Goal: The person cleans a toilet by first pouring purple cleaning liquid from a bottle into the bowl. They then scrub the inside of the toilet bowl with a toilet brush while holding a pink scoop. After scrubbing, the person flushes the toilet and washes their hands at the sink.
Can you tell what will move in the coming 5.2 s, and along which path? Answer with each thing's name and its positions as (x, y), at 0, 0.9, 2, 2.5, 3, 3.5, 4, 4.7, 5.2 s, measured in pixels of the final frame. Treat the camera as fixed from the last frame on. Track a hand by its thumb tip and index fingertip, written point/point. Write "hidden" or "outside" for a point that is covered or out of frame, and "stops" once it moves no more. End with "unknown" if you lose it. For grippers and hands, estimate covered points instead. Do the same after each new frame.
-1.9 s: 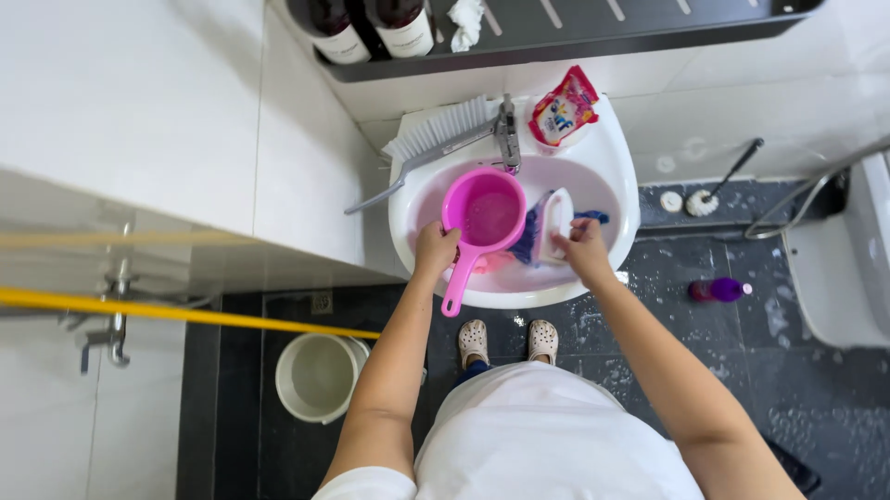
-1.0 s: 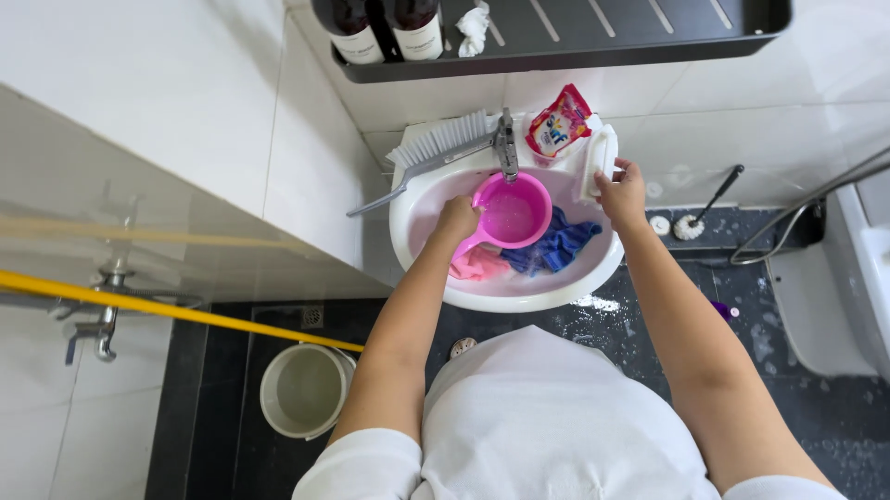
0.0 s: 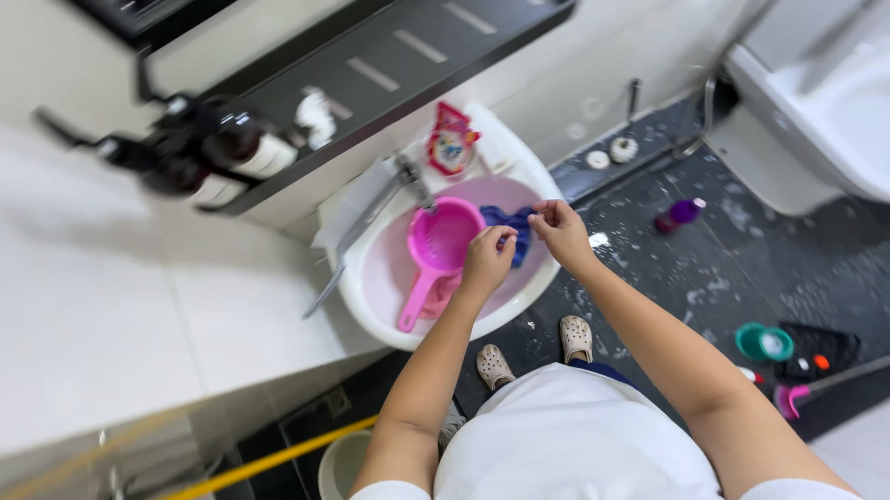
left hand: (515, 238)/(516, 232) (861, 203)/(862, 196) outside outside outside outside outside outside outside
right hand: (532, 217)/(534, 210) outside/(885, 222) outside outside outside outside outside outside outside

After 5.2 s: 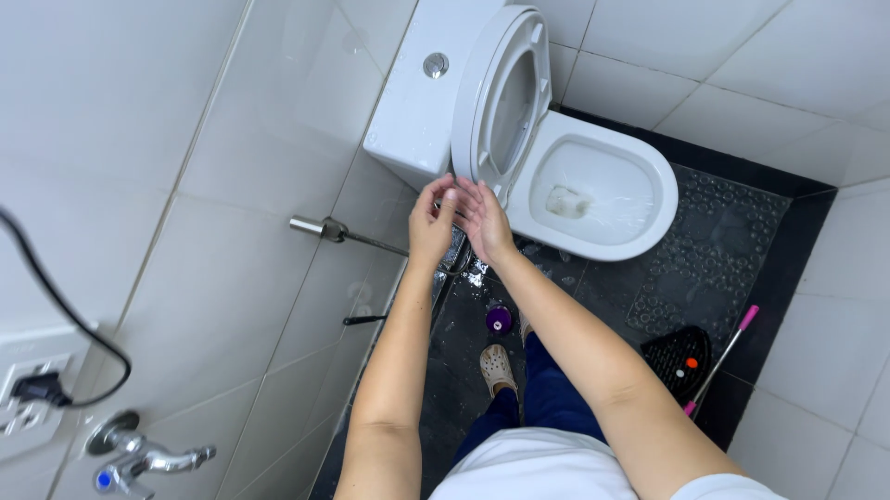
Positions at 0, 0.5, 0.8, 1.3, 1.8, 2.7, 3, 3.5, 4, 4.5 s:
left hand: (452, 192)/(449, 178) (520, 287)/(523, 271) (526, 318)/(528, 301) (560, 377)/(560, 358) (587, 396)/(589, 376) (578, 303)/(582, 290) (570, 270)/(574, 258) (574, 194)/(578, 182) (555, 121)/(554, 110) (567, 76)/(562, 65)
right hand: (486, 183)/(461, 178) (545, 286)/(528, 276) (543, 326)/(534, 311) (573, 367)/(564, 350) (602, 371)/(594, 355) (612, 320)/(607, 307) (628, 292)/(624, 282) (663, 216)/(661, 205) (616, 134)/(608, 127) (584, 56)/(573, 56)

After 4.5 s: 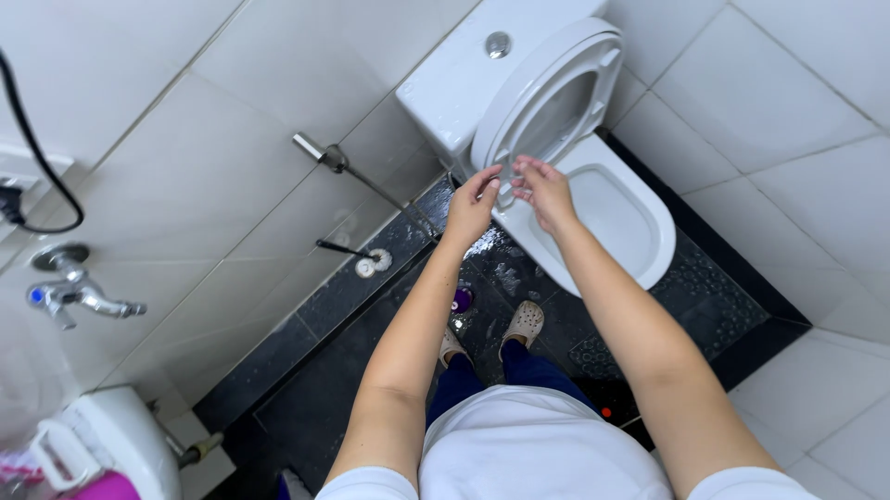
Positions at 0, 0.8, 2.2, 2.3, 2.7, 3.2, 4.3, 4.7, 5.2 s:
pink plastic scoop: (104, 490) (104, 490) (104, 490) (104, 490) (104, 490) (104, 490) (104, 490) (104, 490) (124, 478)
white toilet seat: (556, 114) (554, 103) (623, 244) (620, 241) (591, 232) (591, 232) hidden hidden hidden
left hand: (497, 182)/(498, 167) (496, 149)/(496, 130) (621, 302)/(620, 289) (621, 300)/(619, 287) (588, 290)/(586, 276) (481, 318)/(480, 297) outside outside outside
right hand: (524, 164)/(518, 158) (501, 119)/(505, 120) (653, 315)/(658, 320) (649, 317)/(670, 325) (606, 307)/(608, 299) (488, 297)/(488, 285) outside outside outside

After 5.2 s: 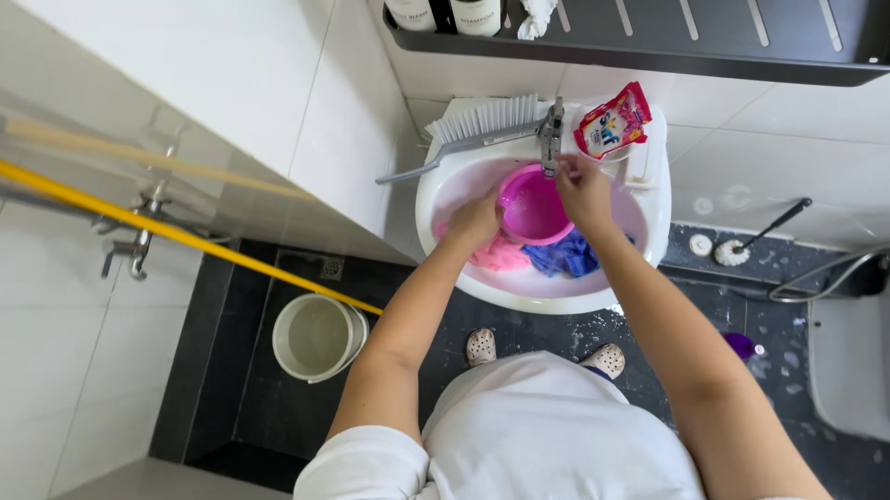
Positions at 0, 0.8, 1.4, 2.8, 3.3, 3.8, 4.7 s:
pink plastic scoop: (533, 206) (532, 199) (532, 199) (529, 209) (504, 208) (523, 206) (540, 221)
grey long-handled brush: (476, 133) (476, 133) (453, 141) (492, 190) (448, 186) (442, 151) (448, 129)
left hand: (502, 211)/(494, 189) (559, 195)/(567, 192) (422, 159)/(423, 148) (517, 197)/(517, 197) (417, 200)/(417, 187) (426, 177)/(423, 163) (550, 193)/(557, 190)
right hand: (560, 168)/(557, 160) (568, 190)/(561, 202) (522, 178)/(522, 178) (535, 223)/(545, 223) (521, 227)/(534, 207) (511, 231)/(524, 247) (591, 233)/(593, 223)

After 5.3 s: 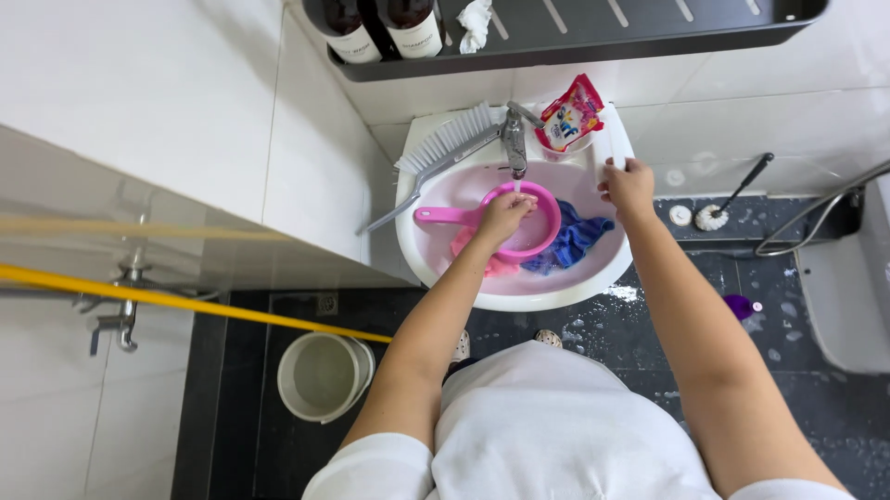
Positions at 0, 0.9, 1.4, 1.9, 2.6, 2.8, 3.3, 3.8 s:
pink plastic scoop: (520, 222) (497, 229) (490, 215) stops
white scrub brush: (610, 153) (490, 223) (466, 214) (467, 204) (465, 203) (476, 215) (475, 210) (457, 206)
left hand: (529, 204)/(535, 201) (493, 217)/(488, 215) (503, 233)/(503, 227) (500, 224)/(497, 223) (494, 222)/(491, 220) (487, 228)/(491, 227) (482, 207)/(489, 210) (488, 220)/(487, 222)
right hand: (607, 167)/(605, 163) (512, 239)/(521, 225) (509, 236)/(520, 217) (506, 231)/(514, 212) (508, 226)/(515, 212) (509, 227)/(516, 212) (512, 224)/(518, 215) (504, 226)/(512, 215)

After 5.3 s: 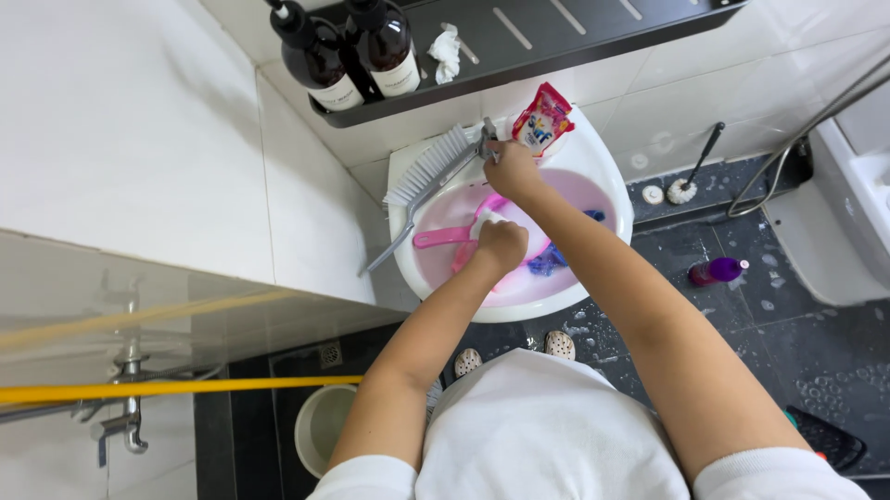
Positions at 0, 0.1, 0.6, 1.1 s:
left hand: (516, 239)/(517, 242) (513, 238)/(513, 244) (512, 237)/(518, 238) (480, 231)/(499, 217)
right hand: (494, 156)/(490, 142) (499, 165)/(492, 149) (532, 269)/(524, 269) (453, 235)/(442, 237)

